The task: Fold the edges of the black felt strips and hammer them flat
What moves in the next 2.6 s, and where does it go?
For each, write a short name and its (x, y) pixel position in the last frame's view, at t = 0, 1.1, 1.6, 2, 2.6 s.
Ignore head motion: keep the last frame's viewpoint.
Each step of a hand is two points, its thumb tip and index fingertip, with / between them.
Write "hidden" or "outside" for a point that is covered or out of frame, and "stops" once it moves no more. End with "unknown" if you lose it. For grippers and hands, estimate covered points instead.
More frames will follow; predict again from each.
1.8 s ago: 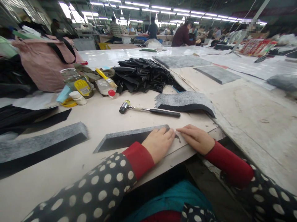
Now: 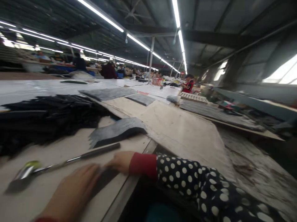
black felt strip: (103, 180) outside outside outside (56, 214)
left hand: (97, 177)/(100, 170) (92, 178)/(98, 172) (93, 179)/(97, 179) (89, 181)/(94, 176) (82, 185)/(88, 181)
right hand: (111, 170)/(104, 168) (109, 167)/(102, 168) (110, 168)/(104, 173) (101, 176)/(105, 174) (104, 171)/(94, 176)

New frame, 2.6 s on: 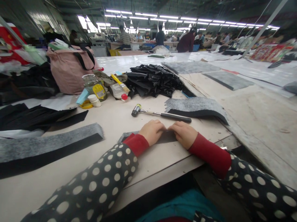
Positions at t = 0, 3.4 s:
black felt strip: (160, 138) outside
right hand: (177, 132)/(168, 131) outside

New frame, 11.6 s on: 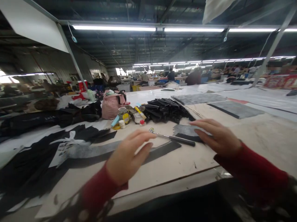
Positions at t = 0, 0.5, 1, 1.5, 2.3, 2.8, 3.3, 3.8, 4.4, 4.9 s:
black felt strip: (157, 153) (163, 155) (159, 160) (160, 161) (158, 161) (167, 158) (162, 159) (165, 159) (163, 171) (165, 181)
left hand: (153, 147)/(158, 142) (159, 160)/(162, 159) (152, 153)/(155, 149) (153, 153)/(156, 154) (148, 156)/(151, 153) (147, 156)/(151, 157) (139, 157)/(143, 153) (139, 156)/(144, 157) (142, 159)/(146, 147) (147, 155)/(149, 146)
right hand: (195, 133)/(189, 127) (175, 146)/(171, 142) (161, 155)/(157, 151) (160, 154)/(157, 154) (157, 157)/(158, 156) (151, 159)/(152, 160) (150, 158)/(148, 155) (147, 158)/(146, 160) (168, 176)/(163, 167) (151, 153)/(148, 150)

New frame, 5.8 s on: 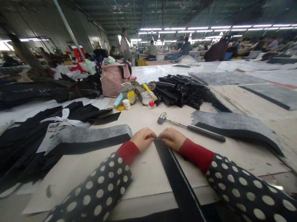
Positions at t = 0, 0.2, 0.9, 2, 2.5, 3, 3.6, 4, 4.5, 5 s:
black felt strip: (176, 178) (177, 177) (177, 182) (178, 182) (179, 182) (187, 156) (184, 157) (181, 157) (181, 148) (184, 148)
left hand: (153, 139)/(156, 138) (151, 138)/(156, 140) (156, 140)/(162, 132) (160, 144)/(163, 145) (164, 144)/(163, 144) (159, 143)/(161, 138) (158, 142)/(157, 143) (158, 142)/(158, 143) (155, 140)/(157, 138) (155, 137)/(158, 137)
right hand: (164, 140)/(158, 139) (165, 140)/(159, 140) (165, 143)/(159, 142) (170, 141)/(166, 143) (170, 149)/(171, 145) (176, 147)/(173, 142) (168, 143)/(165, 140) (161, 139)/(161, 140) (173, 139)/(170, 134) (163, 141)/(160, 138)

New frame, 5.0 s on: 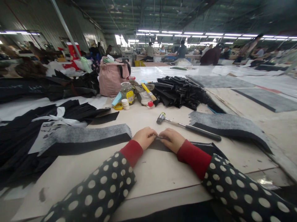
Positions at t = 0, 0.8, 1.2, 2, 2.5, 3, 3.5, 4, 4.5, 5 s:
black felt strip: (183, 147) (186, 147) (179, 148) (184, 148) (183, 148) (177, 146) (178, 145) (179, 146) (179, 148) (176, 148)
small mallet with black handle: (187, 126) (187, 126) (187, 126) (196, 132) (203, 149) (187, 144) (199, 146) (229, 159) (199, 133) (194, 133)
left hand: (154, 136)/(158, 137) (151, 142)/(157, 142) (156, 144)/(157, 140) (164, 144)/(166, 140) (163, 144)/(164, 141) (166, 153)/(168, 151) (164, 151)/(168, 150) (164, 150)/(168, 150) (164, 147)/(165, 145) (162, 146)/(164, 142)
right hand: (162, 140)/(159, 138) (161, 141)/(160, 143) (177, 140)/(173, 133) (209, 146)/(200, 137) (224, 168)/(211, 151) (204, 161)/(193, 145) (220, 170)/(208, 152) (259, 184)/(242, 164) (213, 144)/(206, 134) (194, 147)/(186, 138)

